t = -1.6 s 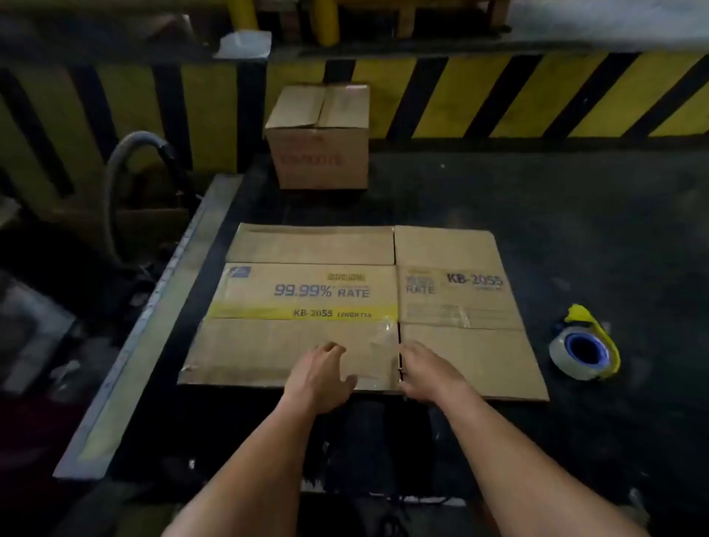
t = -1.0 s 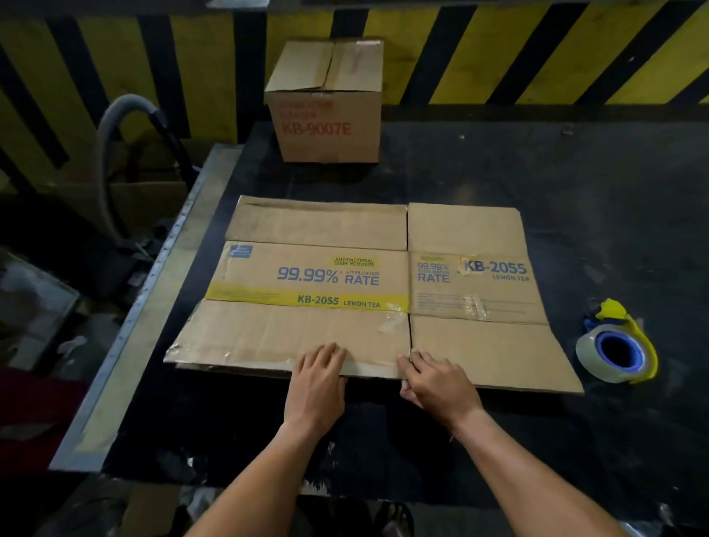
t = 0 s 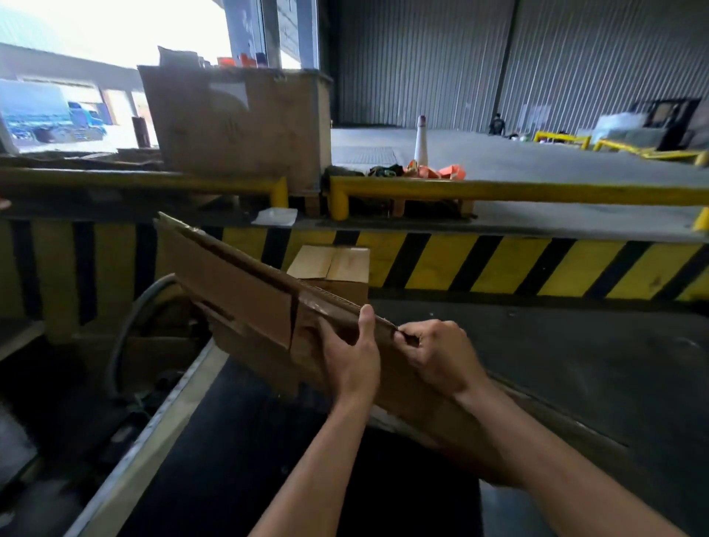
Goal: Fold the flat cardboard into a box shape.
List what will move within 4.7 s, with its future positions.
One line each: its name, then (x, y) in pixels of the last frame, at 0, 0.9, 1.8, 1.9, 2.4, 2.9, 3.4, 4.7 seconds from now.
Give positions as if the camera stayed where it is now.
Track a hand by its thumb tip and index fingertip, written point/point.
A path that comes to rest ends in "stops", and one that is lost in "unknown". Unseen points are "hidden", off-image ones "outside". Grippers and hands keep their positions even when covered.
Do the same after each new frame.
large brown KB-2055 cardboard box: (349, 354) (348, 339) (369, 343) (370, 342) (370, 363) (354, 370) (368, 395) (358, 405)
left hand: (369, 306)/(308, 300) (343, 286)/(305, 284) (327, 299)/(290, 278) (323, 294)/(290, 272) (337, 315)/(302, 287) (289, 326)/(295, 288) (292, 332)/(310, 292) (286, 365)/(293, 319)
right hand: (393, 330)/(389, 342) (373, 303)/(362, 313) (390, 286)/(378, 270) (396, 286)/(385, 275) (405, 288)/(395, 273) (438, 305)/(424, 292) (439, 339)/(442, 305) (450, 354)/(439, 291)

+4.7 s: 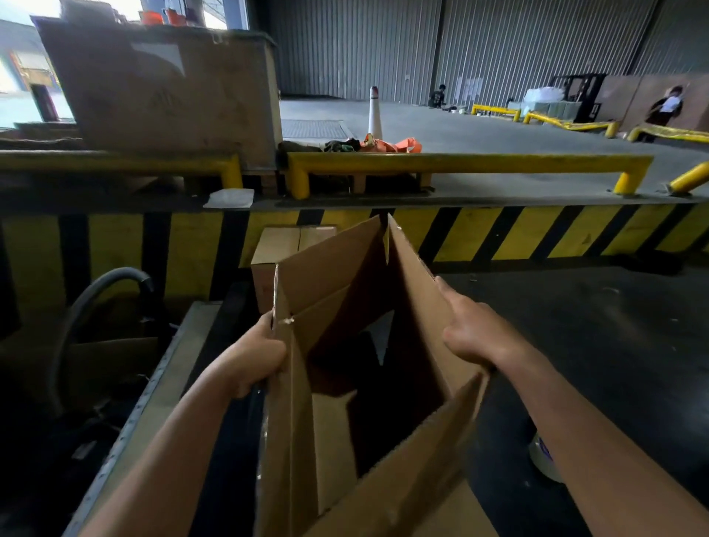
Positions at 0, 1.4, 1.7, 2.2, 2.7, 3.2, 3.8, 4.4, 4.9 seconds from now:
large brown KB-2055 cardboard box: (366, 387) (377, 409) (371, 404) (369, 408) (371, 418) (366, 415) (369, 406) (358, 389) (360, 399)
left hand: (289, 358)/(286, 310) (299, 380)/(280, 331) (292, 378)/(283, 325) (290, 379)/(300, 339) (292, 379)/(279, 337) (287, 383)/(283, 342) (300, 371)/(306, 328) (299, 366)/(276, 319) (294, 370)/(280, 326)
right hand: (453, 327)/(436, 269) (445, 388)/(440, 333) (447, 376)/(438, 326) (424, 370)/(440, 336) (403, 432)/(401, 393) (386, 458)/(394, 414) (381, 443)/(395, 406) (335, 299)/(344, 272) (337, 339)/(340, 328)

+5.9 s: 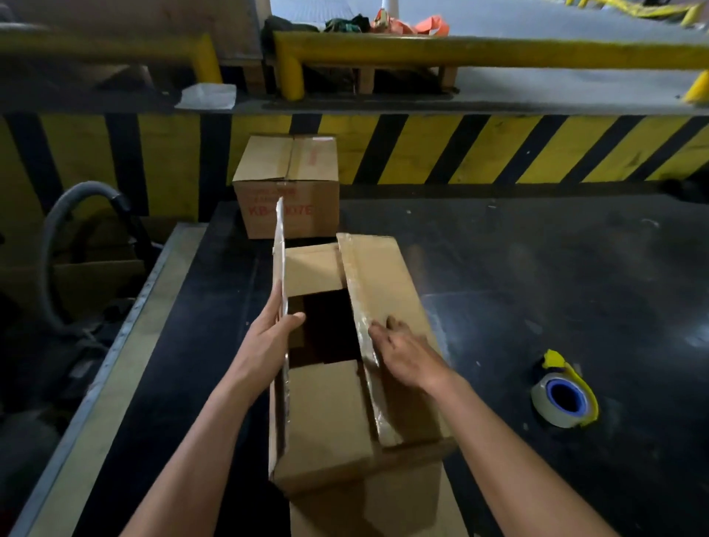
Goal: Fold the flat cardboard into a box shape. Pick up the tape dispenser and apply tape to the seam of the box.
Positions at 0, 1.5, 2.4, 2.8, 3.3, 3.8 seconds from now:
large brown KB-2055 cardboard box: (357, 360) (346, 357) (329, 365) (343, 377) stops
left hand: (300, 310)/(285, 269) (289, 287)/(237, 262) (236, 362)/(189, 357) (253, 380)/(201, 366) (279, 373)/(244, 343) (490, 377)/(468, 341)
right hand: (372, 331)/(374, 320) (402, 385)/(462, 373) (448, 337)/(449, 328) (455, 345)/(460, 327) (455, 348)/(461, 326) (566, 389)/(585, 371)

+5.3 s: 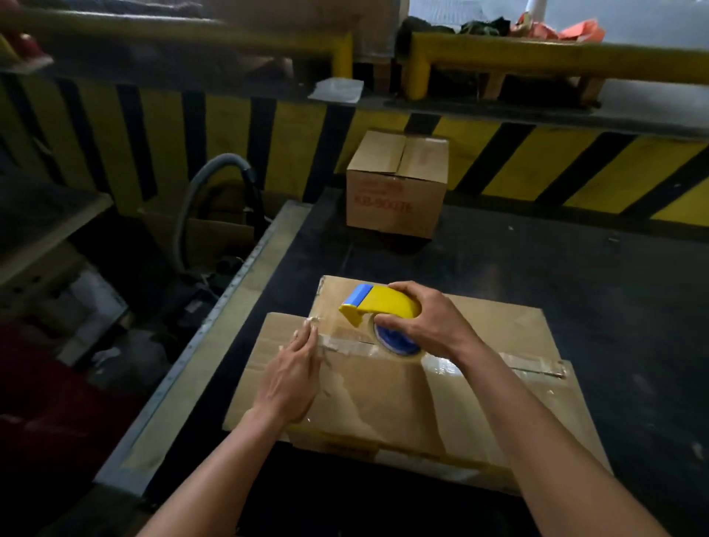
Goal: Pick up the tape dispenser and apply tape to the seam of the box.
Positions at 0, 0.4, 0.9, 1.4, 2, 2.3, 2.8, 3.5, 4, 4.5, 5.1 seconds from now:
yellow and blue tape dispenser: (385, 318) (356, 319) (350, 315) (348, 315) (364, 322) (364, 325) (365, 326) (363, 328) (361, 329) (361, 330) (380, 329)
left hand: (320, 347)/(315, 321) (309, 333)/(309, 315) (309, 295)/(321, 302) (310, 303)/(315, 304) (299, 313)/(299, 311) (302, 314)/(296, 303) (299, 318)/(289, 305) (301, 329)/(289, 317) (308, 328)/(288, 322) (311, 333)/(305, 315) (311, 334)/(314, 313)
right hand: (375, 318)/(387, 285) (352, 321)/(355, 285) (350, 323)/(351, 285) (348, 322)/(346, 280) (363, 328)/(356, 286) (362, 328)/(357, 286) (360, 330)/(354, 291) (356, 329)/(348, 295) (356, 329)/(348, 296) (356, 330)/(348, 296) (373, 334)/(360, 300)

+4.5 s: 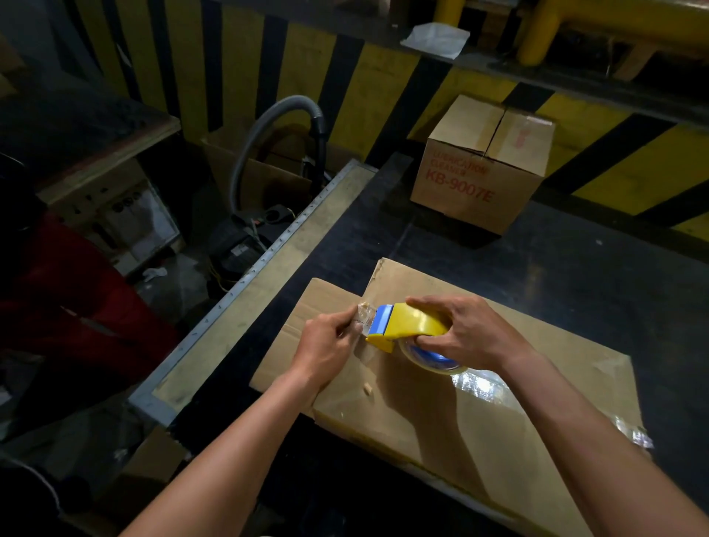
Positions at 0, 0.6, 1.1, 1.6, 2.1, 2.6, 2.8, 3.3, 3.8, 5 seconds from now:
yellow and blue tape dispenser: (415, 333) (439, 341) (442, 351) (452, 355) (475, 362) (479, 365) (486, 369) (519, 386) (522, 381) (568, 402)
left hand: (359, 321)/(355, 299) (358, 322)/(366, 299) (366, 336)/(383, 301) (381, 344)/(383, 308) (408, 354)/(408, 313) (419, 363)/(415, 320) (416, 362)/(413, 321) (420, 360)/(419, 319) (460, 384)/(453, 338) (469, 387)/(470, 342)
right hand: (412, 335)/(409, 292) (432, 347)/(423, 301) (433, 351)/(426, 308) (450, 362)/(439, 315) (473, 367)/(462, 320) (484, 369)/(468, 319) (497, 371)/(473, 325) (518, 391)/(500, 335) (521, 389)/(504, 338) (566, 409)/(548, 355)

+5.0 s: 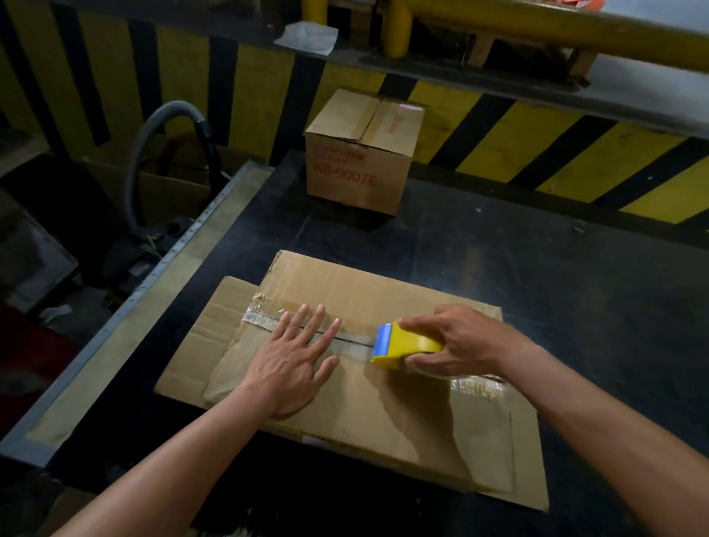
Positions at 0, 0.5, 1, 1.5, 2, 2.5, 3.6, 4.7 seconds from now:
yellow and blue tape dispenser: (413, 347) (436, 356) (476, 365) (478, 370) (520, 375) (524, 380) (579, 394) (575, 397)
left hand: (338, 353)/(339, 313) (390, 360)/(385, 320) (394, 369)/(387, 327) (425, 366)/(421, 331) (426, 369)/(419, 330) (465, 385)/(459, 346) (499, 394)/(490, 353) (524, 404)/(518, 366)
right hand: (408, 352)/(398, 310) (426, 357)/(419, 316) (468, 367)/(455, 325) (471, 367)/(457, 326) (516, 377)/(495, 334) (521, 383)/(501, 339) (585, 407)/(560, 356) (557, 396)/(533, 359)

